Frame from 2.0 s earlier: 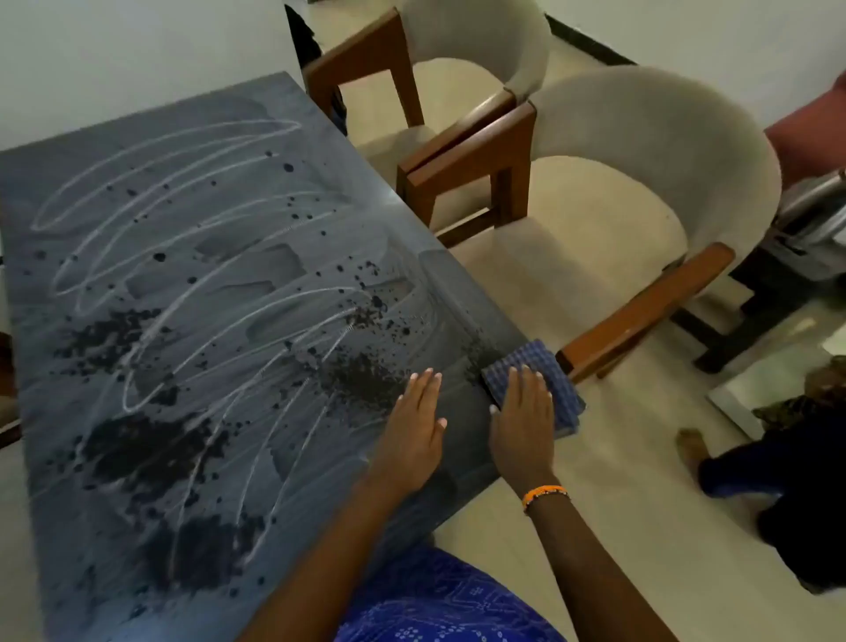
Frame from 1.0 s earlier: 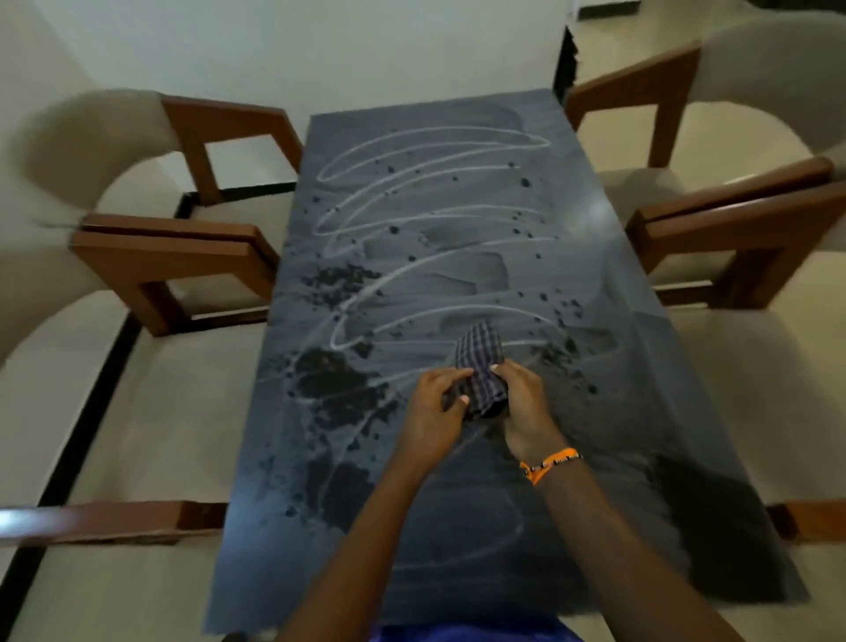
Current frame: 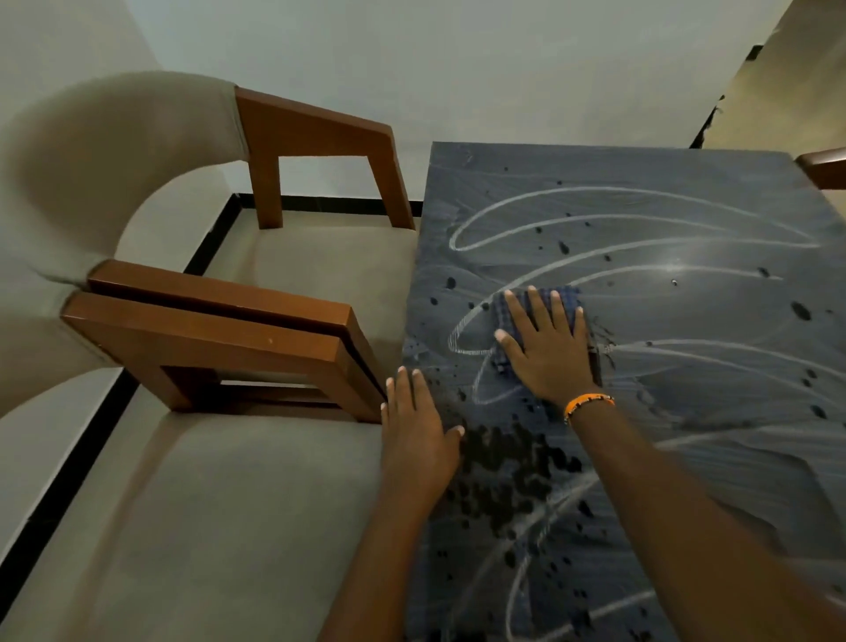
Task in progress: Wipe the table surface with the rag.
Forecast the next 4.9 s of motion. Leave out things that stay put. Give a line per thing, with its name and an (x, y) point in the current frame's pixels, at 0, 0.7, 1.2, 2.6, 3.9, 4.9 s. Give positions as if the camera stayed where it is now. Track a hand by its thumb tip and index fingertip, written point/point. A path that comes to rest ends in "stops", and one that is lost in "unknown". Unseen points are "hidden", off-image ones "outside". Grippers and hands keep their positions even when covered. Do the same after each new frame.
blue checkered rag: (539, 328) (634, 328) (426, 356) (764, 444) (760, 400) (680, 332)
left hand: (458, 415)/(409, 360) (483, 434)/(416, 369) (413, 452)/(383, 407) (542, 536)/(495, 453) (751, 532)/(662, 425) (782, 499)/(716, 394)
right hand: (501, 333)/(512, 292) (596, 326)/(609, 289) (390, 384)/(386, 336) (717, 440)/(736, 394) (710, 403)/(720, 353) (649, 342)/(643, 298)

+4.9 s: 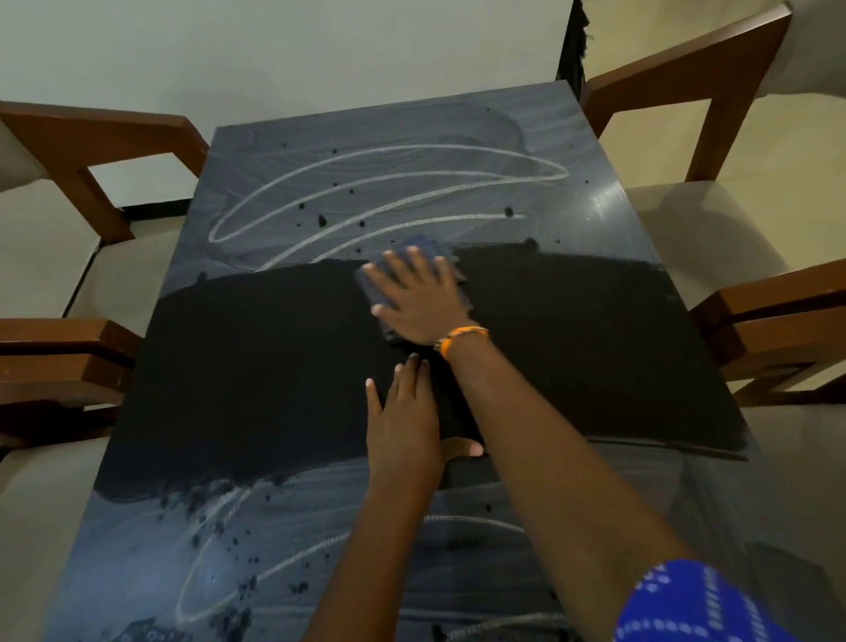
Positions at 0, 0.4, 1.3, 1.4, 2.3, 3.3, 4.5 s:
blue checkered rag: (412, 289) (574, 250) (527, 400) (640, 400) (523, 449) (126, 545) (247, 614)
left hand: (475, 433)/(419, 345) (478, 436)/(419, 347) (466, 527)/(412, 449) (493, 548)/(421, 455) (368, 578)/(311, 499) outside/(9, 638) outside
right hand: (379, 304)/(373, 261) (542, 256)/(546, 216) (500, 436)/(485, 379) (606, 424)/(607, 366) (489, 463)/(499, 406) (88, 594)/(86, 522) outside/(218, 562)

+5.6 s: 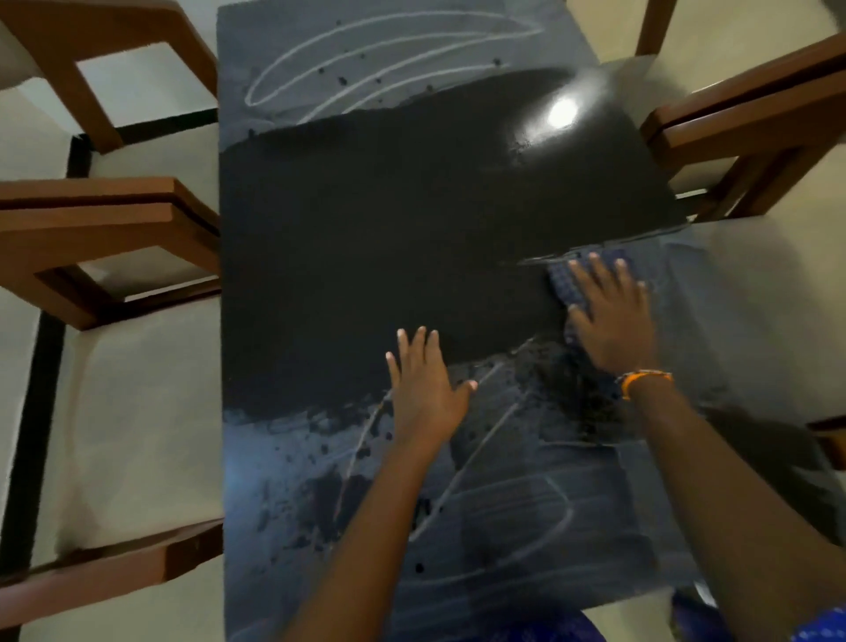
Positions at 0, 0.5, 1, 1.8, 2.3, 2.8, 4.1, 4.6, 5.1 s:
blue checkered rag: (598, 297) (490, 282) (684, 238) (669, 275) (546, 347) (651, 330) (293, 415) (249, 499) (340, 463)
left hand: (470, 373)/(426, 324) (498, 379)/(449, 312) (577, 350)/(519, 284) (576, 377)/(510, 312) (520, 410)/(476, 342) (499, 417)/(453, 364) (223, 535)/(219, 494) (214, 586)/(227, 548) (222, 582)/(231, 554)
right hand: (575, 313)/(578, 265) (461, 302)/(460, 258) (659, 240)/(674, 203) (637, 297)/(640, 251) (516, 373)/(513, 326) (613, 333)/(627, 292) (257, 437)/(252, 388) (226, 543)/(202, 497) (316, 488)/(299, 441)

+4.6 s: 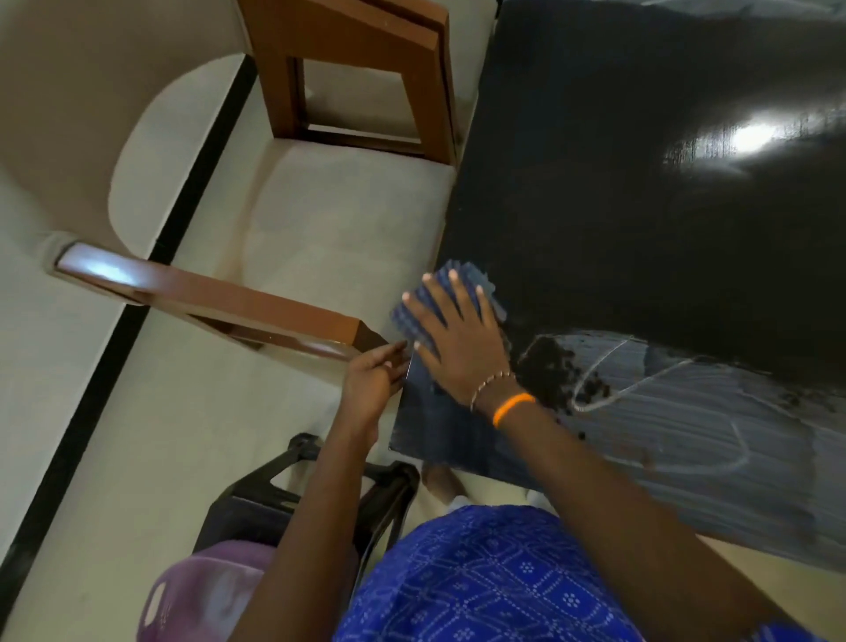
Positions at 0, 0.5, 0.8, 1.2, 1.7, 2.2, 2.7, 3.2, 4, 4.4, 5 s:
blue checkered rag: (448, 312) (538, 320) (716, 358) (434, 367) (665, 405) (452, 410) (572, 462) outside outside (726, 456) outside
left hand: (395, 367)/(412, 344) (405, 366)/(411, 351) (406, 368)/(407, 351) (387, 390)/(408, 379) (389, 416)/(397, 394) (379, 427)/(393, 414) (477, 453)/(446, 406) (594, 509)/(601, 457) (635, 542)/(654, 468) (622, 464)/(641, 411) (665, 429)/(684, 389)
right hand: (417, 338)/(411, 292) (508, 332)/(509, 285) (673, 351)/(707, 311) (398, 388)/(403, 336) (626, 409)/(644, 360) (410, 431)/(418, 375) (543, 499)/(537, 438) outside outside (667, 444)/(702, 401) outside

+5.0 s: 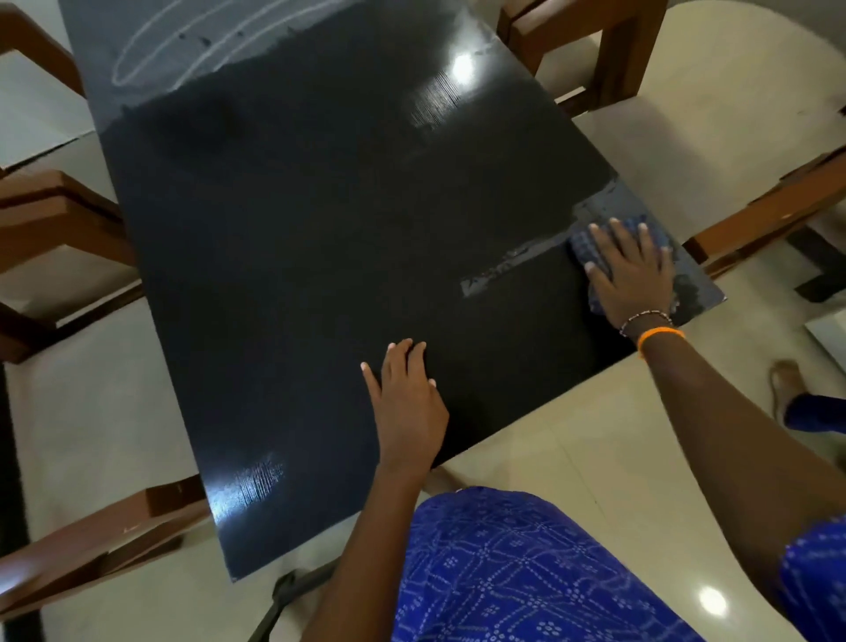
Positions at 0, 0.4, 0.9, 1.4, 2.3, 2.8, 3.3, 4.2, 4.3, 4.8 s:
blue checkered rag: (621, 259) (450, 299) (624, 208) (486, 241) (530, 93) (623, 212) (675, 294) (679, 284) (671, 289) (581, 342)
left hand: (426, 375)/(416, 336) (425, 381)/(415, 342) (516, 325)/(489, 288) (514, 303)/(472, 271) (585, 289)/(550, 249) (624, 322)/(592, 276) (613, 391)/(577, 340) (563, 439)/(522, 397) (556, 443)/(513, 403) (521, 477)/(474, 440)
right hand: (591, 265)/(598, 231) (422, 326)/(406, 284) (600, 213)/(603, 176) (469, 267)/(445, 236) (518, 99)/(510, 66) (607, 220)/(601, 180) (640, 311)/(636, 266) (653, 331)/(646, 268) (659, 341)/(641, 277) (576, 391)/(543, 339)

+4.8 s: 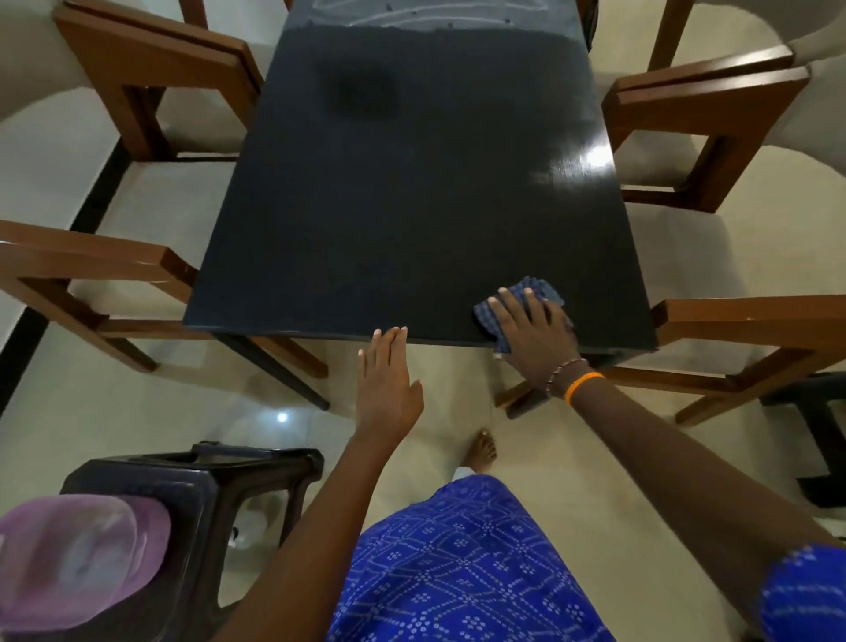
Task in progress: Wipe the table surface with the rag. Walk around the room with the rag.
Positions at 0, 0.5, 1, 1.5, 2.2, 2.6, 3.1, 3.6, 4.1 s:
blue checkered rag: (522, 314) (326, 306) (227, 301) (202, 302) (96, 279) (18, 253) outside outside outside
left hand: (416, 374)/(398, 324) (274, 370)/(246, 332) (194, 346)/(186, 325) (173, 351)/(178, 323) (51, 237)/(94, 241) outside outside outside outside
right hand: (499, 353)/(494, 296) (302, 337)/(289, 290) (210, 331)/(183, 291) (187, 330)/(165, 312) (68, 254)/(61, 245) (25, 235)/(35, 227) outside outside outside

